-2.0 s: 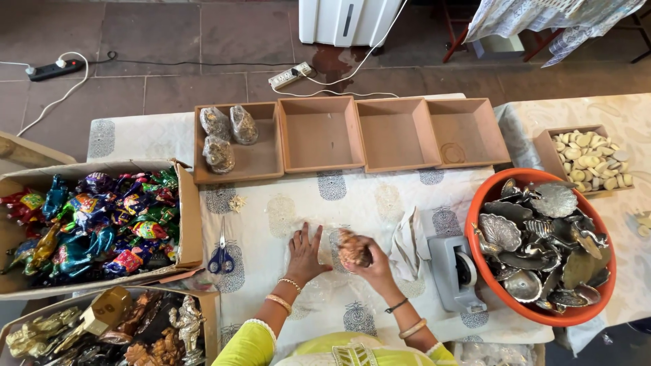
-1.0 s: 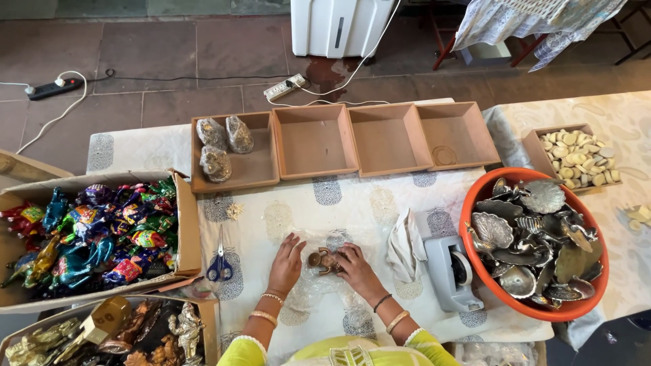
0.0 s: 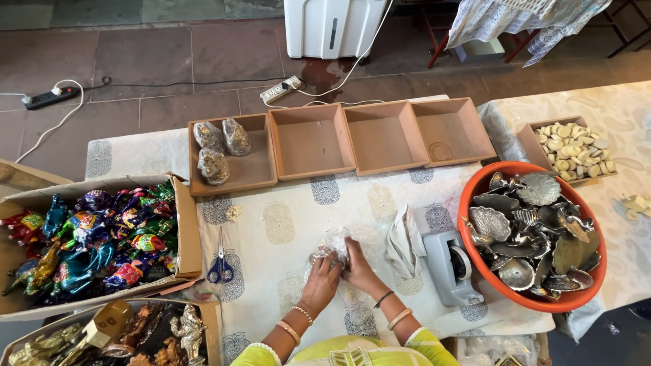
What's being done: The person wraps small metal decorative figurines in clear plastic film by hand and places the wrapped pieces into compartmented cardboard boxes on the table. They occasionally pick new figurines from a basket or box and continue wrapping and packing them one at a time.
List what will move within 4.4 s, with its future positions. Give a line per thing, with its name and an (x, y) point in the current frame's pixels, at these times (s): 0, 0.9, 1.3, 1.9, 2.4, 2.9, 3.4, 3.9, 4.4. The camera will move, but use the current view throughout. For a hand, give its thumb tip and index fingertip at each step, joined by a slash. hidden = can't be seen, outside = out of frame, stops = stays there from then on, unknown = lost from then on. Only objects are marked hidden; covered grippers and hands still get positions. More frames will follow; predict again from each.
left hand: (337, 274)/(340, 263) (337, 281)/(342, 263) (337, 284)/(340, 262) (336, 279)/(343, 255) (333, 278)/(354, 260) (333, 280)/(354, 261) (334, 278)/(352, 261) (340, 284)/(347, 265) (302, 295)/(307, 278)
right hand: (341, 271)/(343, 234) (350, 254)/(341, 242) (360, 256)/(358, 251) (359, 267)/(357, 262) (378, 258)/(373, 257) (336, 248)/(336, 233) (347, 256)/(343, 252) (349, 277)/(342, 254) (360, 268)/(333, 263)

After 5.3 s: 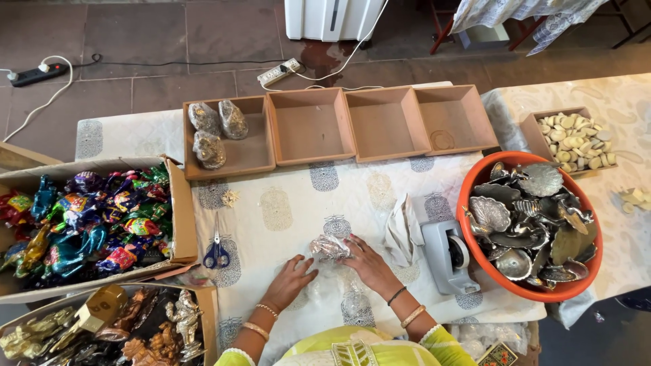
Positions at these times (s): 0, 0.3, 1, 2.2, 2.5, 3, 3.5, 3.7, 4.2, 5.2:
small copper figurine: (329, 248) (329, 250) (339, 246) stops
clear plastic film sheet: (329, 258) (333, 258) (342, 262) (352, 257) (351, 257) (351, 254) (351, 252) (351, 251) (351, 251) (342, 250)
left hand: (302, 280)/(316, 269) (322, 271)/(333, 266) (340, 253)/(343, 238) (342, 252)/(342, 245) (343, 252)/(342, 244) (340, 252)/(341, 245) (341, 250)/(341, 245) (341, 251)/(340, 245) (342, 251)/(341, 245) (342, 263)/(340, 245)
right hand: (355, 264)/(341, 263) (350, 263)/(339, 260) (349, 271)/(345, 248) (337, 294)/(332, 277) (350, 287)/(342, 274) (351, 279)/(331, 263) (344, 275)/(329, 265) (348, 278)/(333, 272) (348, 275)/(339, 263) (344, 253)/(347, 241)

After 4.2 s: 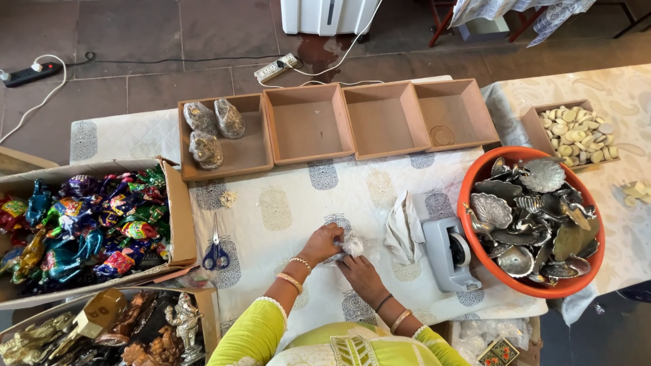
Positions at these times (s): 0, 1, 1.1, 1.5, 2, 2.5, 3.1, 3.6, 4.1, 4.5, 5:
right hand: (347, 271)/(338, 260) (342, 249)/(345, 238) (344, 249)/(347, 240) (359, 234)/(355, 231) (355, 258)/(348, 251) (352, 249)/(354, 240) (365, 236)/(368, 232) (357, 247)/(357, 239) (371, 261)/(374, 234) (351, 243)/(352, 239) (353, 247)/(354, 240)

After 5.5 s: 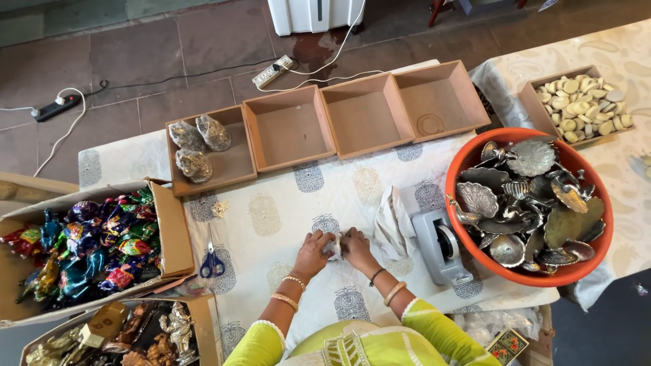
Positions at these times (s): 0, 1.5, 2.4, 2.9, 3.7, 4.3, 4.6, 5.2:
right hand: (343, 252)/(341, 248) (344, 238)/(344, 238) (346, 241)/(345, 236) (343, 239)/(345, 239) (343, 240)/(336, 239) (345, 245)/(340, 237) (344, 247)/(343, 240) (339, 248)/(342, 233)

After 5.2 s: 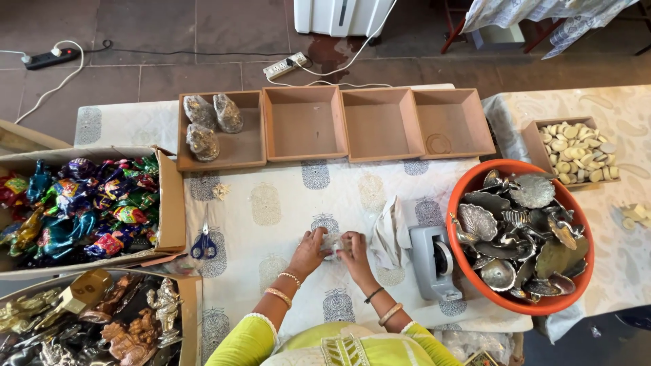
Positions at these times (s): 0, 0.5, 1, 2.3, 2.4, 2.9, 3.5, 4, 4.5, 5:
left hand: (328, 253)/(326, 233) (317, 243)/(315, 226) (324, 255)/(324, 240) (328, 250)/(327, 243) (329, 250)/(327, 244) (328, 249)/(328, 243) (327, 252)/(330, 244) (320, 258)/(328, 245) (323, 254)/(329, 248) (327, 250)/(329, 249)
right hand: (338, 251)/(342, 237) (330, 249)/(327, 242) (331, 249)/(330, 244) (340, 247)/(331, 239) (341, 246)/(333, 239) (341, 244)/(337, 241) (342, 241)/(339, 226) (341, 244)/(336, 240) (339, 252)/(336, 244) (339, 250)/(341, 243)

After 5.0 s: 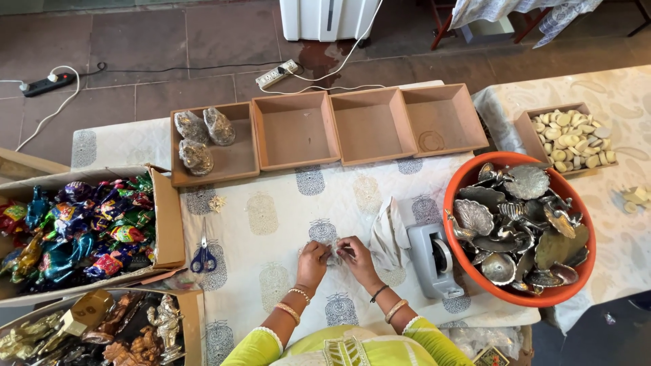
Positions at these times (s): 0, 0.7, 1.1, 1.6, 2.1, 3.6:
piece of clear tape: hidden hidden (458, 289) (463, 291) (466, 302) (336, 245)
right hand: (338, 253)/(339, 246) (452, 281)/(454, 277) (461, 282)/(463, 280) (467, 287)/(470, 287) (467, 306)/(471, 302) (336, 249)/(340, 242)

